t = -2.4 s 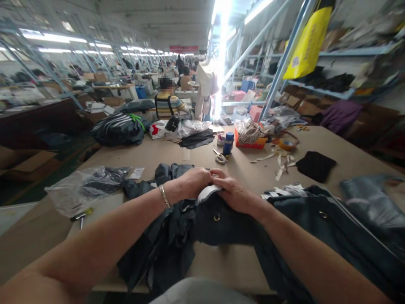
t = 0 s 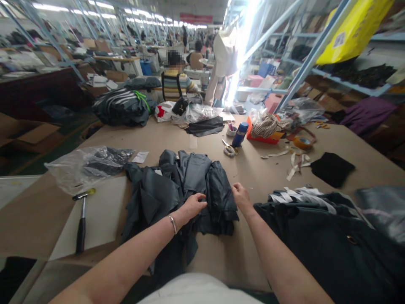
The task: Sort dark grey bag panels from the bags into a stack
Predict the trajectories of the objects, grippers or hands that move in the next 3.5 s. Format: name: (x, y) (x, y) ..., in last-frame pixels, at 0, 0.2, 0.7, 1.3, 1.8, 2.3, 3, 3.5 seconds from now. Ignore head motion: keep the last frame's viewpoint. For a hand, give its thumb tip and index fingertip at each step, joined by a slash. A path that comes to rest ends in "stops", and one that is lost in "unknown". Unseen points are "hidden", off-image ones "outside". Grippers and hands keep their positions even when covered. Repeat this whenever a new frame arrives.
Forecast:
dark grey bag panel: (222, 194) (221, 195) (249, 188) (226, 217) (230, 219) (240, 223) (203, 201) (226, 219)
left hand: (207, 204)/(207, 197) (209, 205)/(210, 199) (212, 202)/(211, 200) (211, 206)/(208, 202) (214, 200)/(213, 199) (245, 203)/(241, 197) (229, 196)/(224, 203) (237, 219)/(236, 208)
right hand: (229, 187)/(229, 187) (227, 192)/(235, 188) (246, 178)/(244, 183) (241, 208)/(240, 203) (241, 205)/(239, 207) (245, 195)/(235, 189) (225, 220)/(225, 220) (233, 217)/(226, 209)

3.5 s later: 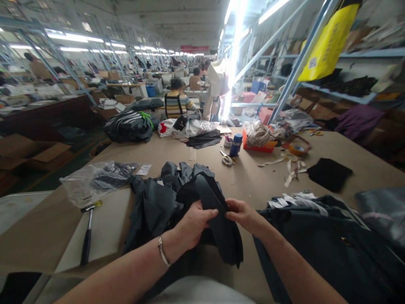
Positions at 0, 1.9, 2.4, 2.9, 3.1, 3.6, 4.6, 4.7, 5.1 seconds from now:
dark grey bag panel: (216, 216) (215, 238) (278, 251) (341, 263) stops
bunch of dark grey bag panels: (197, 171) (197, 171) (197, 171) (201, 193) (203, 193) (225, 202) (226, 211) (220, 207) (215, 208)
right hand: (224, 215)/(218, 210) (235, 187)/(229, 187) unknown

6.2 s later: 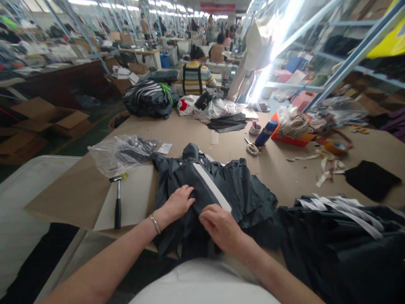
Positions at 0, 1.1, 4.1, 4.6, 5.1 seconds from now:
dark grey bag panel: (204, 193) (207, 204) outside stops
dark grey bag panel: hidden hidden (226, 184) (231, 192) (240, 205)
left hand: (195, 199)/(197, 191) (214, 201)/(216, 191) (237, 202)/(231, 188) (228, 188)/(227, 180) (233, 197)/(231, 189)
right hand: (204, 218)/(201, 220) (215, 193)/(217, 175) (315, 210)/(310, 208) (256, 192)/(243, 194) (260, 195)/(253, 196)

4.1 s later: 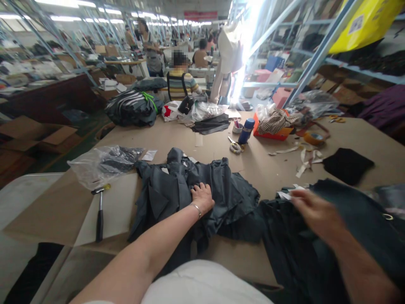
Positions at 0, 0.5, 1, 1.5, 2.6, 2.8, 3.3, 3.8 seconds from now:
dark grey bag panel: (202, 184) (197, 191) (203, 203) (230, 185) (220, 218) (224, 223) (232, 230) (238, 213)
left hand: (213, 201)/(208, 188) (189, 188)/(190, 180) (195, 196)/(196, 188) (190, 183)/(187, 183) (220, 202)/(221, 195) (216, 206)/(218, 195) (201, 228)/(212, 220) (197, 189)/(200, 193)
right hand: (273, 200)/(270, 199) (223, 189)/(214, 192) (221, 192)/(219, 193) (234, 183)/(235, 184) (225, 199)/(220, 192) (225, 211)/(216, 199) (248, 201)/(234, 213) (238, 221)/(253, 226)

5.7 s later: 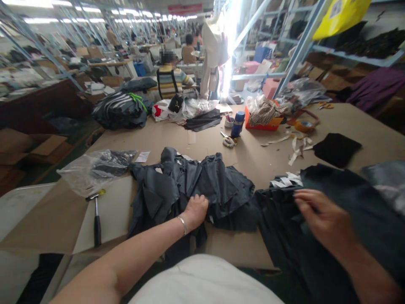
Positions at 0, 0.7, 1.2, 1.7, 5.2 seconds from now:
dark grey bag panel: (193, 186) (183, 172) (186, 157) (207, 190) (351, 213)
left hand: (204, 208)/(208, 205) (164, 164)/(168, 157) (168, 149)/(170, 144) (205, 181)/(205, 170) (208, 192)/(204, 191)
right hand: (283, 203)/(279, 201) (197, 204)/(202, 181) (208, 189)/(203, 181) (208, 175)/(201, 174) unknown

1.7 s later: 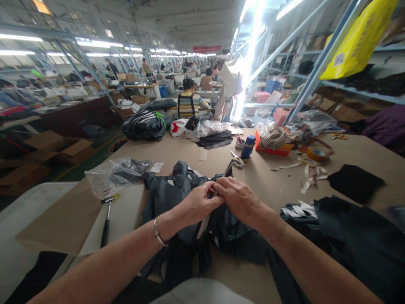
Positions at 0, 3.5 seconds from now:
dark grey bag panel: (216, 207) (368, 251)
left hand: (221, 197)/(220, 187) (216, 209)/(213, 208)

